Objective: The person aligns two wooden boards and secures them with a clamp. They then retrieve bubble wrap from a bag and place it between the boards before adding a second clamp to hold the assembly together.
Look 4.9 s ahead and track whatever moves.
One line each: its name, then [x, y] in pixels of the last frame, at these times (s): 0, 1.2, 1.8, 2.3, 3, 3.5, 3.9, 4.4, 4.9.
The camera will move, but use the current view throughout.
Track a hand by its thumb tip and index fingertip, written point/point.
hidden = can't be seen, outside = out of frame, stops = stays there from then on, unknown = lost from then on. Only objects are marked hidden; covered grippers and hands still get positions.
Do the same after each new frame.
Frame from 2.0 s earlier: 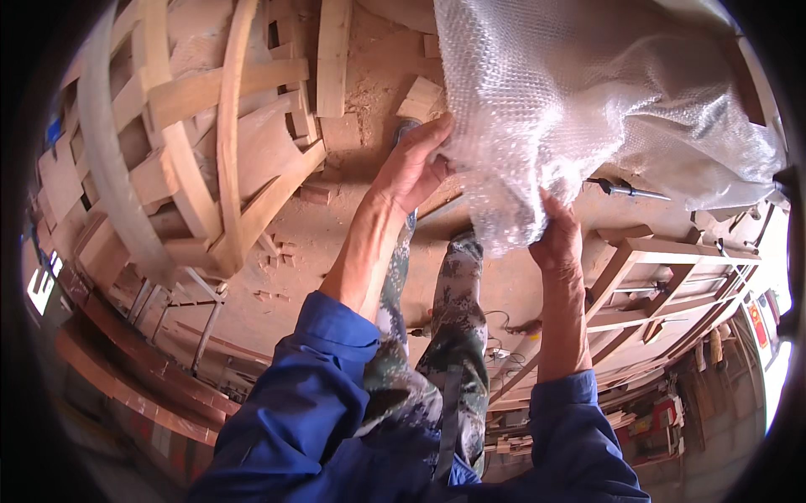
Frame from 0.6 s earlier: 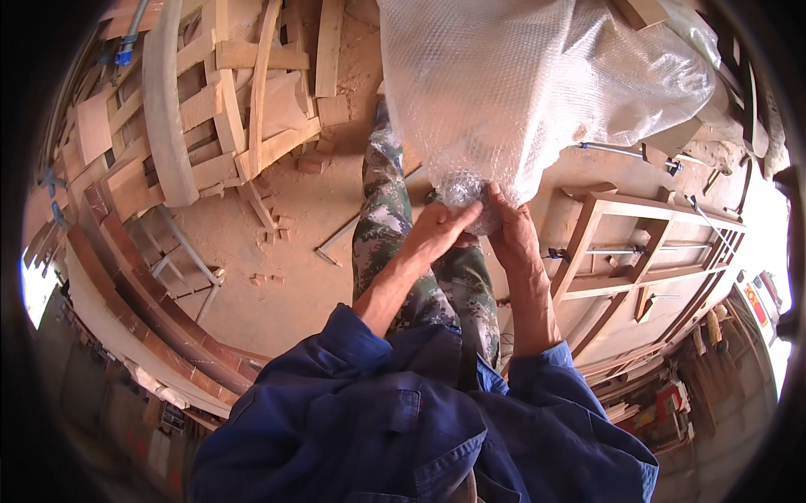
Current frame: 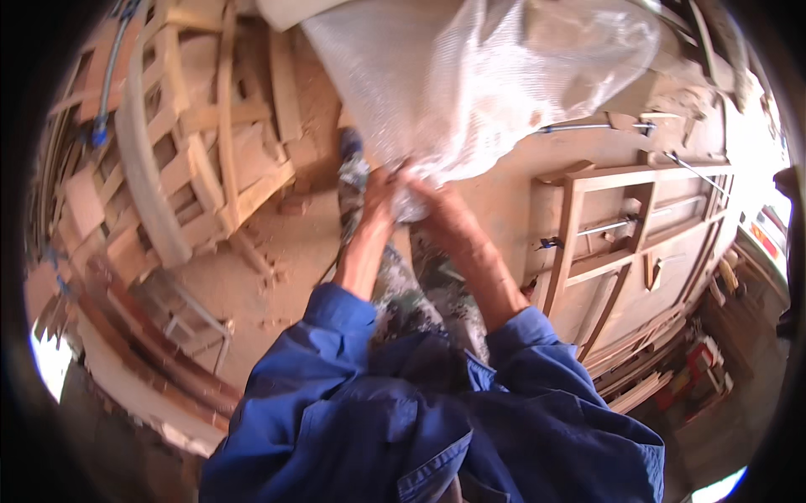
large bubble wrap sheet: [472, 75] [490, 84] [491, 97] [491, 110] [509, 124] [497, 98] [469, 46] [354, 485] hidden
small bubble wrap piece: hidden hidden hidden hidden [456, 254] [426, 234] [393, 343] [338, 440] [381, 468]
left hand: [403, 164]/[408, 167] [376, 106]/[387, 115] [433, 129]/[436, 146] [388, 95]/[399, 109] [502, 193]/[498, 198] [467, 191]/[452, 204] [373, 298]/[386, 302] [304, 460]/[291, 438] [385, 472]/[378, 466]
right hand: [408, 177]/[400, 172] [451, 216]/[446, 232] [450, 177]/[435, 188] [480, 232]/[477, 261] [461, 274]/[449, 261] [459, 129]/[465, 144] [462, 89]/[461, 96] [339, 438]/[299, 405] [384, 471]/[384, 465]

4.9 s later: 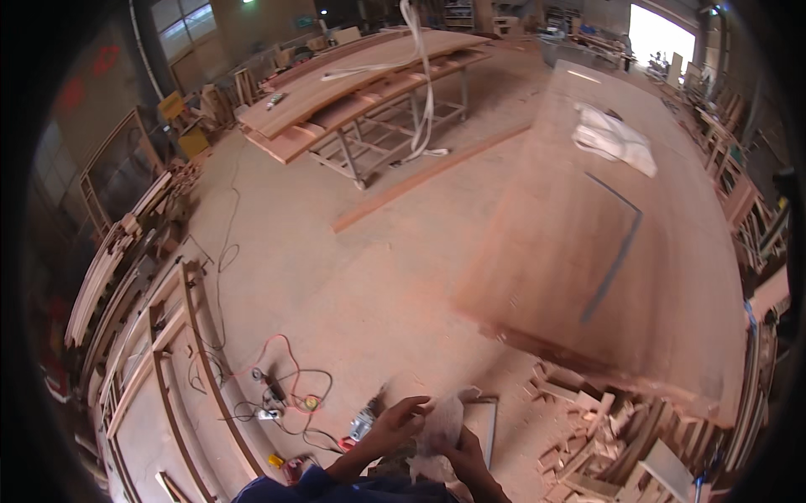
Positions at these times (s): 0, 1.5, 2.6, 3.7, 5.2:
small bubble wrap piece: [438, 434] [473, 100] [518, 57] [562, 52] [650, 83]
left hand: [423, 422]/[430, 404] [471, 100]/[473, 105] [514, 56]/[515, 59] [559, 52]/[563, 55] [650, 83]/[651, 87]
right hand: [432, 436]/[428, 428] [491, 104]/[489, 107] [522, 61]/[520, 63] [562, 54]/[566, 57] [649, 85]/[651, 88]

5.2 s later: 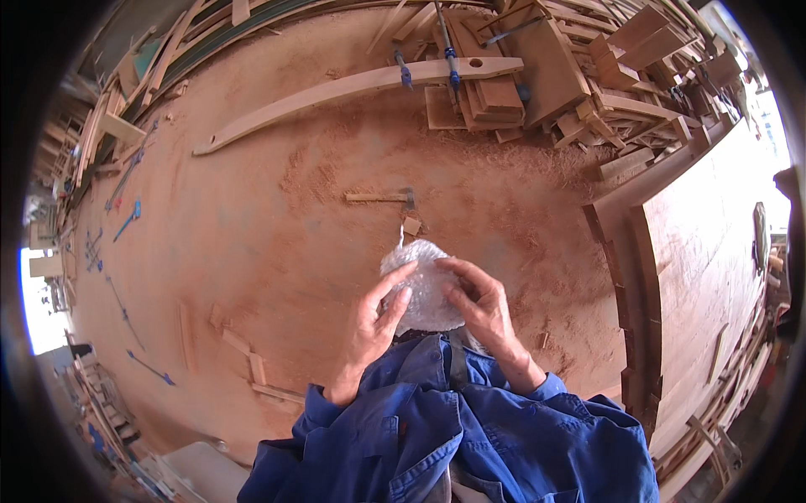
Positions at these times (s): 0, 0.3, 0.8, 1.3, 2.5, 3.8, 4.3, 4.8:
small bubble wrap piece: [423, 287] [382, 159] [395, 57] [440, 63] [448, 71] [441, 75] stops
pipe clamp with grey sliding jaw: [403, 69] [403, 69] [403, 69] [403, 69] [403, 69] [428, 54] [448, 72] [447, 71]
left hand: [409, 292]/[413, 267] [363, 145]/[370, 130] [379, 38]/[385, 42] [429, 55]/[436, 55] [444, 63]/[452, 66] [427, 22]/[431, 29] [445, 40]/[449, 48] [446, 36]/[447, 43]
right hand: [448, 289]/[442, 266] [402, 159]/[416, 135] [409, 51]/[410, 59] [446, 66]/[449, 66] [443, 83]/[450, 74] [429, 97]/[439, 88] [450, 110]/[460, 103] [444, 107]/[455, 108]

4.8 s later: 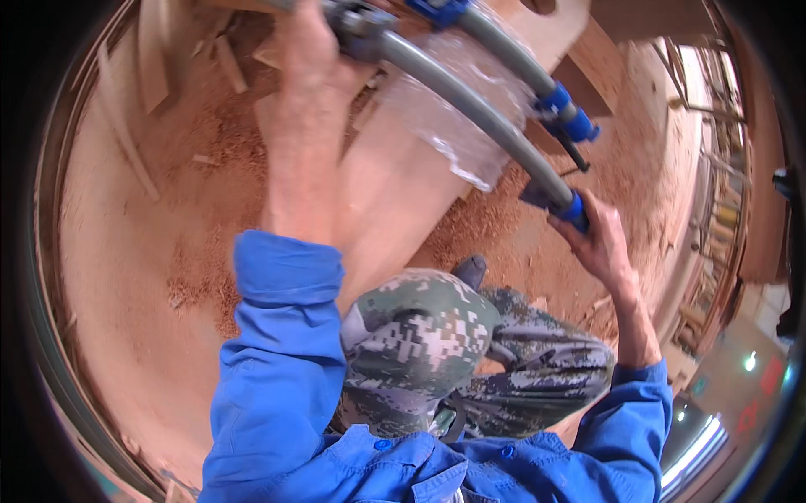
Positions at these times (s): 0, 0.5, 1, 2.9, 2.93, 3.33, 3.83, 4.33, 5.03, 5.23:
pipe clamp with grey sliding jaw: [460, 96] [400, 72] [408, 74] [411, 80] [407, 80] [364, 69] [406, 72] [402, 76] [409, 79] [413, 80]
right hand: [551, 219]/[563, 193] [516, 182]/[534, 149] [519, 200]/[537, 165] [559, 198]/[550, 191] [558, 197]/[549, 187] [555, 225]/[523, 206] [555, 205]/[532, 197] [542, 221]/[550, 205] [567, 208]/[551, 192] [586, 244]/[562, 225]

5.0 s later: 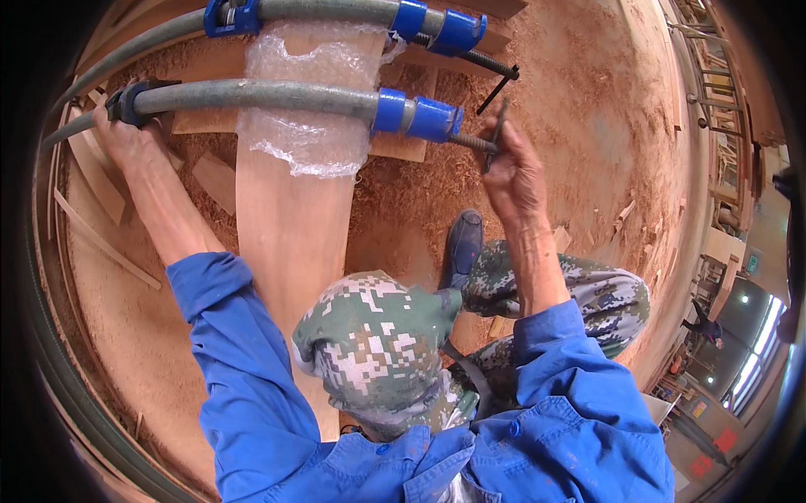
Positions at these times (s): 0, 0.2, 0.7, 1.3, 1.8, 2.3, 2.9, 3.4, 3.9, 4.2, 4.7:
pipe clamp with grey sliding jaw: [258, 93] [245, 97] [249, 93] [248, 87] [278, 80] [236, 77] [232, 83] [216, 88] [242, 79] [249, 81] [241, 83]
left hand: [105, 96]/[120, 88] [98, 103]/[114, 91] [97, 103]/[99, 94] [96, 105]/[108, 91] [96, 97]/[111, 93] [94, 104]/[111, 95] [97, 107]/[119, 97] [94, 117]/[108, 103] [108, 98]/[109, 89] [114, 93]/[111, 89] [116, 90]/[115, 88]
right hand: [520, 127]/[496, 116] [551, 162]/[511, 151] [563, 128]/[514, 128] [535, 120]/[502, 108] [512, 127]/[537, 86] [428, 120]/[440, 94] [427, 119]/[428, 105] [420, 117]/[423, 111] [420, 117]/[425, 111] [420, 121]/[431, 111] [420, 119]/[424, 108]

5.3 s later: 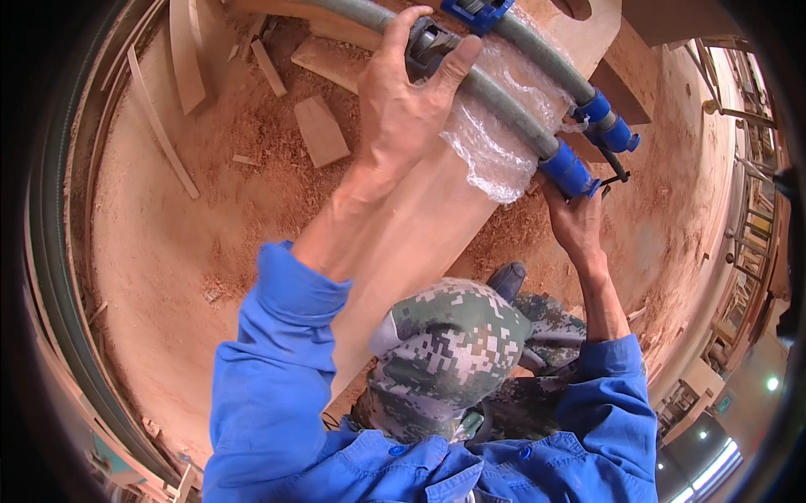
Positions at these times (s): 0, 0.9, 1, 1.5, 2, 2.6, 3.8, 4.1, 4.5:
pipe clamp with grey sliding jaw: [485, 88] [490, 86] [489, 87] [486, 94] [482, 88] [466, 102] [461, 120] [455, 114] [450, 114]
left hand: [472, 40]/[441, 15] [375, 5]/[402, 21] [384, 3]/[401, 15] [375, 3]/[399, 9] [471, 48]/[414, 24] [420, 62]/[391, 24] [407, 114]/[393, 47] [406, 100]/[396, 39] [369, 76]/[353, 29]
right hand: [542, 173]/[546, 168] [549, 174]/[554, 166] [549, 173]/[555, 169] [548, 182]/[557, 172] [549, 176]/[555, 173] [559, 196]/[568, 170] [555, 194]/[560, 152] [542, 197]/[548, 156] [538, 196]/[545, 155]

